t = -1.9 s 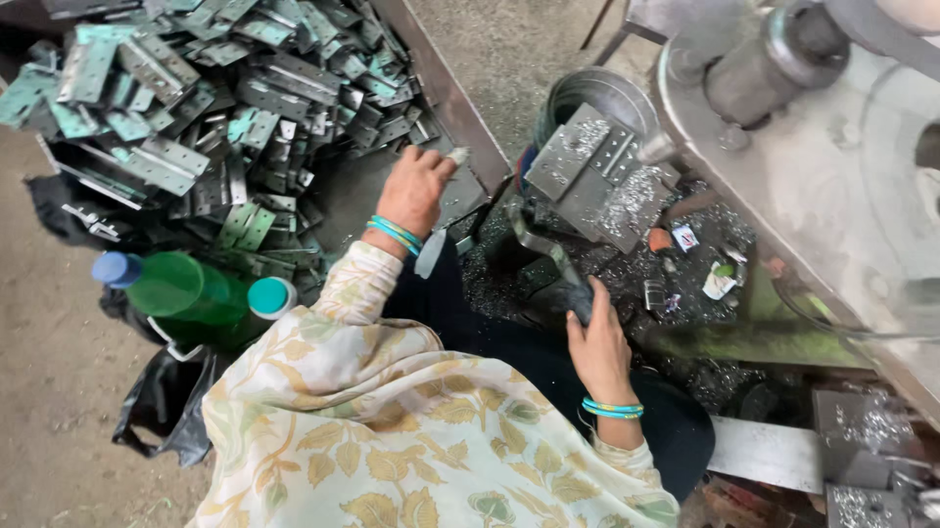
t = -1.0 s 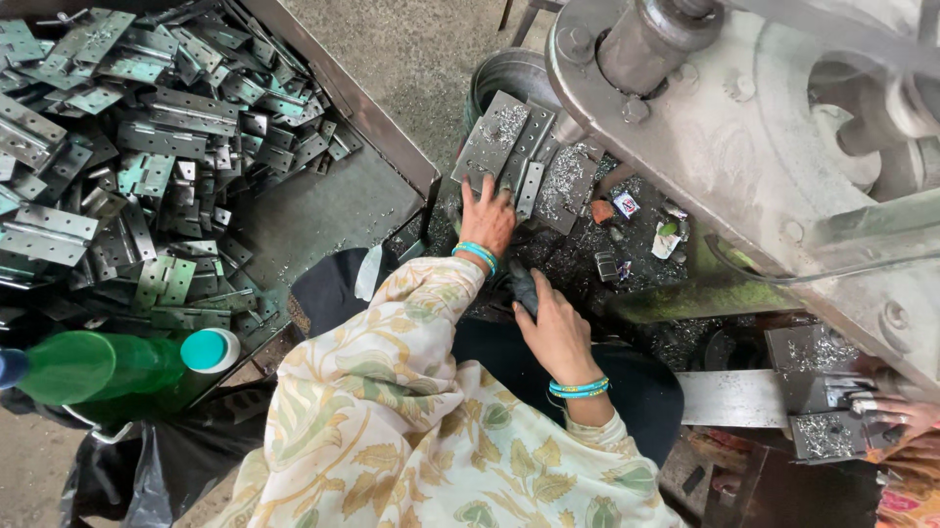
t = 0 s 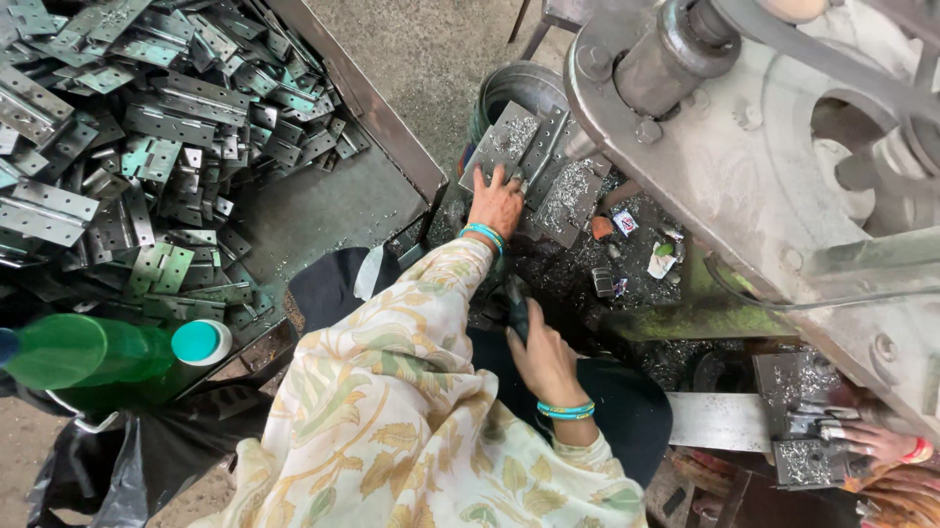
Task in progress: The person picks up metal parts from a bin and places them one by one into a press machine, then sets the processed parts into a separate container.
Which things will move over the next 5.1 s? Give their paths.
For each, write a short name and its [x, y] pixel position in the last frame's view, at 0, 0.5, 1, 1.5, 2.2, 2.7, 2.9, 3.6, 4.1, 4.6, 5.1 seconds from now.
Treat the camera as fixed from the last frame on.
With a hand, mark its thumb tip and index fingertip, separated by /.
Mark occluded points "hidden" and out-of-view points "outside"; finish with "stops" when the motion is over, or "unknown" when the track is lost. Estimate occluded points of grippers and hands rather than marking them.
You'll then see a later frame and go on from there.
bent metal lever with black grip: [514, 295] [511, 296] [511, 295] [498, 311] [502, 304] [515, 294] [515, 296] [518, 294] [510, 284] stops
steel hinge: [532, 179] [538, 174] [545, 158] [547, 158] [550, 144] [524, 196] [523, 202] [535, 209] [530, 186] [537, 177] [542, 165]
left hand: [515, 202]/[515, 198] [519, 190]/[520, 186] [526, 185]/[524, 181] [524, 188]/[524, 179] [530, 183]/[528, 176] [502, 239]/[502, 226] [502, 235]/[505, 222] [509, 201]/[504, 176] [512, 213]/[513, 203] [518, 205]/[517, 197] [518, 188]/[522, 175]
right hand: [512, 334]/[532, 300] [508, 339]/[531, 299] [507, 333]/[531, 297] [485, 362]/[513, 316] [491, 354]/[521, 310] [508, 328]/[533, 289] [511, 331]/[530, 296] [555, 234]/[559, 220] [501, 312]/[521, 276] [500, 325]/[523, 286] [498, 325]/[517, 287]

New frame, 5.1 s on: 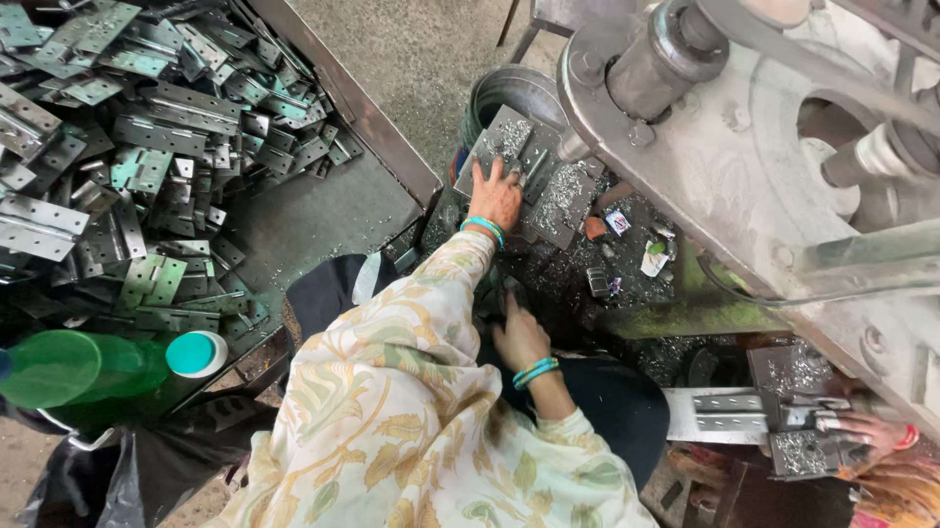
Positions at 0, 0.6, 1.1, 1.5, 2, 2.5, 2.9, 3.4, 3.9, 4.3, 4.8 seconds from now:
bent metal lever with black grip: [502, 289] [502, 284] [492, 295] [480, 280] [481, 279] [501, 291] [507, 289] [504, 288] [501, 296] [489, 305] [493, 308]
steel hinge: [533, 170] [538, 149] [526, 155] [538, 160] [538, 160] [538, 160] [538, 160] [537, 150] [545, 141] [544, 130] hidden
steel hinge: hidden hidden hidden hidden [88, 215] [512, 209] [519, 206] [519, 193] [527, 185] [528, 174] [532, 165]
left hand: [511, 194]/[514, 180] [518, 187]/[518, 177] [509, 193]/[506, 180] [306, 223]/[298, 198] [126, 234]/[115, 214] [500, 220]/[525, 198] [502, 234]/[506, 217] [507, 220]/[505, 211] [510, 212]/[513, 194] [509, 200]/[512, 188] [511, 201]/[513, 189]
right hand: [496, 329]/[512, 290] [498, 318]/[511, 286] [489, 335]/[504, 294] [497, 323]/[508, 292] [496, 326]/[510, 291] [494, 322]/[506, 288] [489, 324]/[505, 291] [489, 323]/[504, 288] [490, 330]/[506, 293] [479, 352]/[493, 306] [479, 350]/[486, 328]

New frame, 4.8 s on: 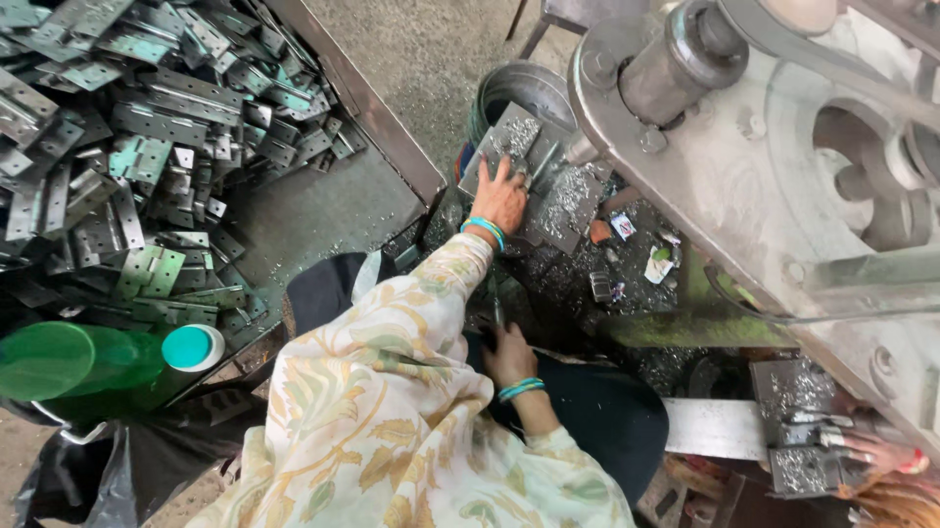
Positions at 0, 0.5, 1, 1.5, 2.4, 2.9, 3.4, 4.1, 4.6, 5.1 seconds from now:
bent metal lever with black grip: [498, 307] [500, 308] [509, 293] [514, 291] [518, 306] [518, 306] [496, 316] [506, 294] [508, 290] [503, 297]
steel hinge: [542, 163] [550, 154] [547, 162] [538, 185] [556, 234] [533, 195] [535, 192] [545, 169] [549, 149] [538, 152]
left hand: [520, 198]/[522, 186] [533, 187]/[533, 175] [521, 205]/[525, 194] [525, 224]/[517, 206] [532, 222]/[534, 215] [515, 228]/[515, 214] [515, 222]/[520, 205] [523, 191]/[525, 182] [527, 185]/[528, 173] [519, 197]/[516, 188]
right hand: [483, 348]/[489, 326] [485, 347]/[496, 331] [496, 328]/[504, 310] [499, 327]/[508, 303] [581, 245]/[588, 230] [531, 248]/[531, 235] [480, 349]/[488, 324] [500, 338]/[505, 318] [500, 331]/[505, 313] [500, 324]/[510, 305]

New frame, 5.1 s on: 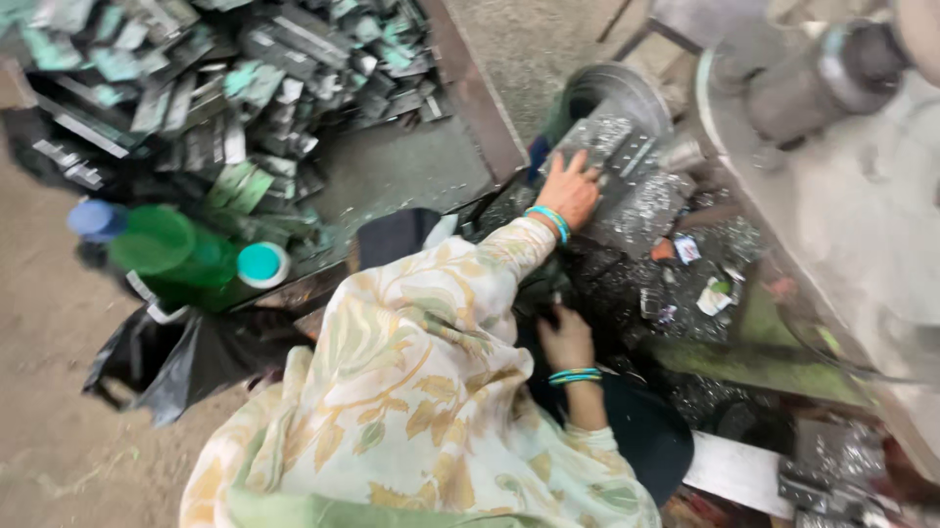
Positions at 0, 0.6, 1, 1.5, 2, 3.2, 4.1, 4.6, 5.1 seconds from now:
bent metal lever with black grip: [552, 292] [551, 263] stops
steel hinge: [627, 157] [646, 151] stops
folded steel hinge: hidden hidden hidden [425, 163] [425, 156] [425, 156] [425, 156] [433, 152] [444, 139]
left hand: [592, 198]/[591, 189] [348, 214]/[348, 204] [327, 232]/[333, 219] [411, 171]/[418, 146] [285, 209]/[253, 191] [281, 201]/[236, 198] [398, 181]/[367, 150] [406, 186]/[381, 167] [348, 234]/[351, 229]
right hand: [540, 318]/[555, 302] [557, 308]/[564, 293] [559, 307]/[566, 291] stops

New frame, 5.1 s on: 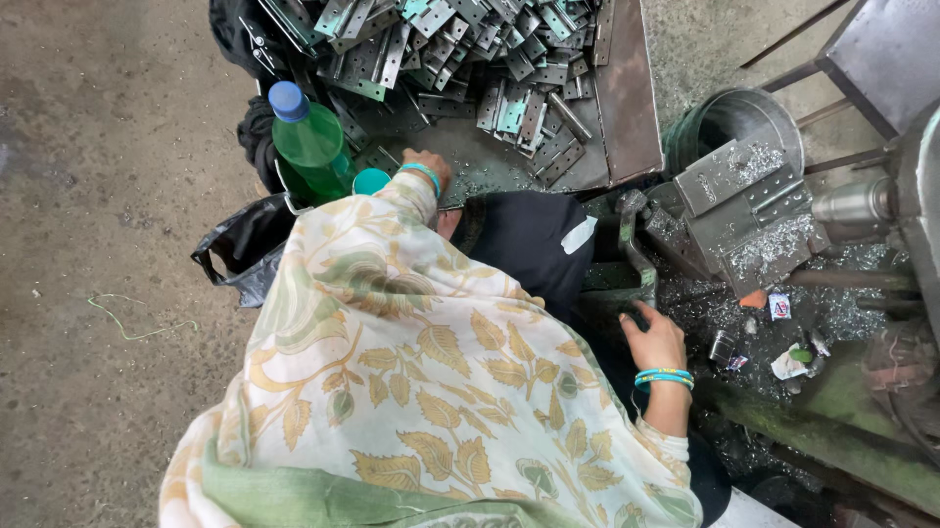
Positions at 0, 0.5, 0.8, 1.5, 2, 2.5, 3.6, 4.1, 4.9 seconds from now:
bent metal lever with black grip: [643, 268] [645, 267] [642, 269] [642, 275] [644, 284] [646, 299] [616, 309] [624, 315] [637, 302]
steel hinge: [774, 197] [774, 197] [774, 197] [774, 197] [774, 197] [774, 197] [774, 197] [784, 196] [793, 194]
steel hinge: hidden hidden hidden hidden hidden [707, 226] [732, 223] [733, 225] [741, 219]
left hand: [443, 178]/[446, 174] [429, 151]/[440, 137] [425, 158]/[443, 125] [417, 165]/[432, 141] [506, 126]/[529, 93] [706, 204]/[745, 177] [695, 240]/[703, 227] [698, 239]/[699, 232] [706, 235]/[708, 226]
right hand: [623, 315]/[638, 300] [623, 315]/[638, 300] [622, 316]/[637, 300] [619, 321]/[634, 306] [616, 328]/[629, 312] [614, 328]/[629, 308] [578, 331]/[593, 318] [593, 337]/[608, 329] [607, 329]/[624, 319]

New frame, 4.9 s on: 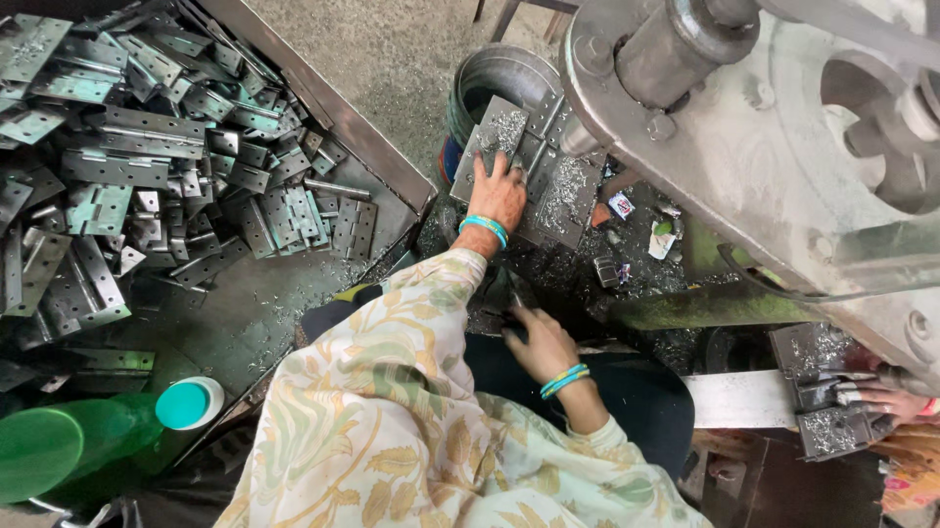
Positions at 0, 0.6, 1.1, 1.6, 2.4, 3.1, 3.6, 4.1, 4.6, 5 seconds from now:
bent metal lever with black grip: [513, 295] [517, 289] [516, 313] [502, 314] [519, 292] [523, 306] [519, 296] [512, 312] [504, 320] [509, 307]
steel hinge: [532, 164] [538, 159] [541, 160] [540, 138] [523, 196] [555, 207] [523, 191] [526, 189] [528, 182] [531, 168]
left hand: [518, 197]/[516, 187] [519, 196]/[517, 181] [524, 196]/[519, 177] [522, 190]/[519, 174] [508, 228]/[507, 215] [513, 193]/[508, 171] [507, 219]/[506, 207] [507, 217]/[508, 202] [504, 212]/[505, 198] [513, 196]/[512, 184]
right hand: [508, 337]/[516, 314] [512, 331]/[519, 305] [504, 347]/[511, 326] [488, 358]/[490, 340] [510, 329]/[518, 301] [571, 233]/[580, 215] [518, 311]/[526, 278] [501, 349]/[507, 325] [489, 359]/[492, 338] [496, 354]/[501, 332]

